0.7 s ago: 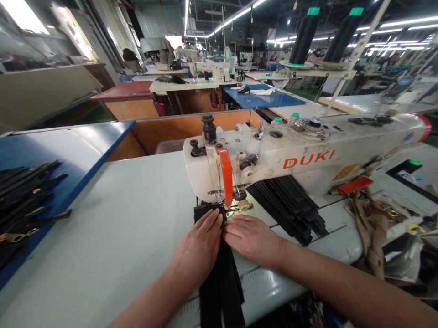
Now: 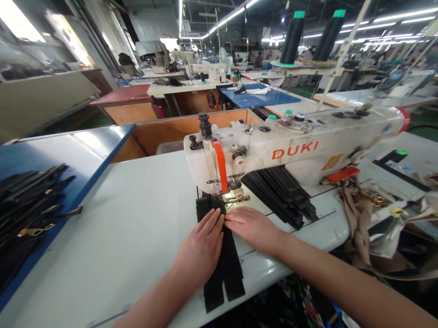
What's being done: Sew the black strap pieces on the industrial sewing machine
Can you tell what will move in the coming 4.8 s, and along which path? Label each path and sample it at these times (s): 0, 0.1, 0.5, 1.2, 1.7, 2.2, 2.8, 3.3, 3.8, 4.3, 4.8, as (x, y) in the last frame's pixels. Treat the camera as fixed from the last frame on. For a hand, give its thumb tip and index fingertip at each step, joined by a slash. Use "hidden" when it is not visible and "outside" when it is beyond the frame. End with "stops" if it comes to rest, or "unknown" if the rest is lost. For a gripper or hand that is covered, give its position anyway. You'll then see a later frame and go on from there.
black zipper panel with strap: (219, 250) (218, 246) (217, 244) (218, 243) (218, 243) (218, 242) (218, 242) (217, 242) (218, 242) (212, 214) (208, 197)
left hand: (221, 235)/(225, 220) (227, 259)/(229, 236) (219, 306)/(239, 287) (212, 308)/(235, 293) (220, 305)/(236, 292) (223, 309)/(239, 291) (228, 312)/(239, 292) (223, 311)/(235, 289) (222, 307)/(235, 288) (217, 256)/(228, 244) (214, 216)/(219, 210)
right hand: (229, 227)/(225, 225) (235, 231)/(228, 228) (253, 277)/(242, 276) (257, 284)/(244, 281) (257, 286)/(245, 281) (257, 287)/(244, 281) (251, 287)/(239, 285) (250, 296)/(241, 286) (250, 296)/(240, 288) (236, 245)/(234, 245) (228, 214)/(228, 217)

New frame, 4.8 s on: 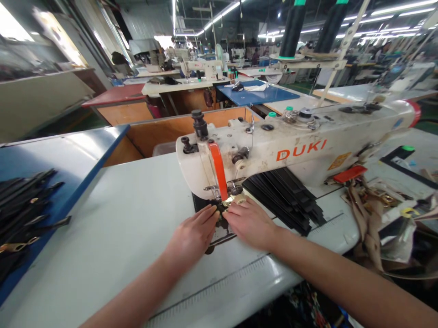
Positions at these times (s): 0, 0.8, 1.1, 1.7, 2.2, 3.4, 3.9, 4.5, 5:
black zipper panel with strap: (207, 202) (186, 275) (190, 293) (190, 297) (159, 226) hidden hidden hidden hidden
black zipper panel with gold pull: hidden hidden hidden hidden hidden outside (184, 253) (187, 257) (198, 253)
left hand: (214, 223)/(220, 215) outside/(205, 327) unknown
right hand: (229, 220)/(229, 223) (218, 258)/(208, 253) (204, 281)/(194, 270) (205, 284)/(197, 269) (211, 280)/(201, 276) (213, 281)/(203, 277) (207, 283)/(195, 267) (201, 309)/(193, 290) (230, 281)/(220, 267)

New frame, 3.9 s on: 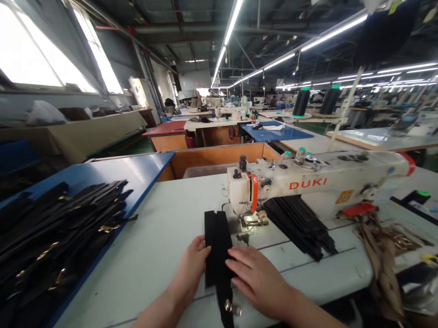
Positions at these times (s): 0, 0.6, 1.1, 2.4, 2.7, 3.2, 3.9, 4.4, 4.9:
black zipper panel with gold pull: (218, 251) (219, 255) (227, 255) hidden hidden (220, 254) (220, 254) (223, 258) (222, 260)
black fabric strap: hidden hidden hidden (309, 209) (320, 210) (291, 234) (231, 283) (227, 273) (229, 266)
left hand: (216, 247)/(216, 238) (217, 235)/(207, 218) (222, 252)/(224, 232) unknown
right hand: (234, 278)/(226, 264) (229, 298)/(222, 283) (250, 284)/(243, 271) (321, 212)/(316, 217) (345, 220)/(334, 225) unknown

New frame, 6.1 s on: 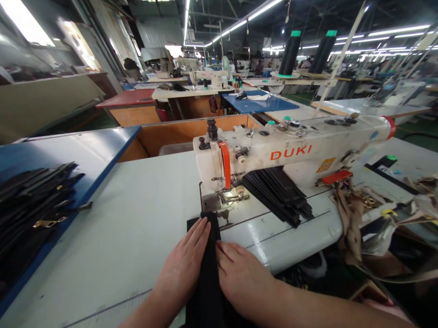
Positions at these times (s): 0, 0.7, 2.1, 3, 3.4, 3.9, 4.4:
black zipper panel with gold pull: (205, 273) (205, 277) (207, 276) (215, 253) (218, 250) (219, 246) (214, 241)
black fabric strap: (211, 273) (214, 272) (216, 272) (224, 245) (227, 240) (229, 242) (227, 238)
left hand: (200, 252)/(212, 225) (202, 249)/(212, 225) (196, 240)/(214, 225) (216, 218)/(224, 208) (219, 214)/(224, 206) (219, 216)/(226, 206) (229, 291)/(236, 269)
right hand: (212, 282)/(206, 257) (217, 281)/(206, 261) (219, 238)/(217, 239) (223, 223)/(225, 225) (226, 219)/(226, 223) (226, 220)/(226, 221) (251, 263)/(240, 257)

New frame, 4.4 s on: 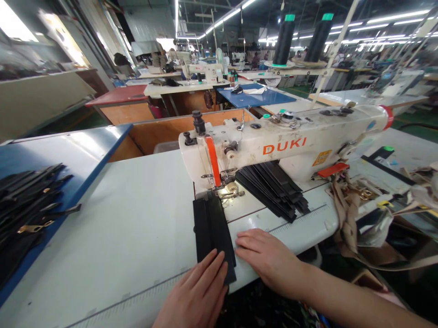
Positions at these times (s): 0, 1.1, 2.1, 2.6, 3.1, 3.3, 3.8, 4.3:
black zipper panel with gold pull: (210, 239) (209, 237) (208, 236) (207, 214) (203, 199) (203, 195) (189, 203) (176, 229)
black fabric strap: (221, 237) (221, 235) (220, 234) (218, 213) (213, 199) (212, 196) (196, 199) (185, 221)
left hand: (222, 291)/(230, 268) (222, 297)/(233, 277) (217, 291)/(228, 274) (214, 256)/(224, 242) (212, 220)/(217, 212) (211, 211)/(214, 205) (198, 231)/(206, 221) (181, 254)/(204, 243)
right hand: (245, 260)/(234, 255) (246, 273)/(232, 269) (241, 278)/(234, 275) (232, 247)/(232, 246) (224, 213)/(224, 215) (223, 210)/(224, 213) (225, 213)/(227, 219) (225, 223)/(222, 226)

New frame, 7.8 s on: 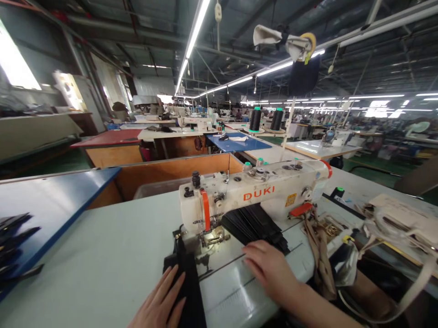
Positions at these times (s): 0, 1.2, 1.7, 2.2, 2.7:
black zipper panel with gold pull: (186, 292) (189, 289) (175, 307) (175, 307) outside
black fabric strap: hidden (269, 216) (246, 252) (198, 327) outside
right hand: (245, 263)/(239, 259) (280, 214)/(279, 228) unknown

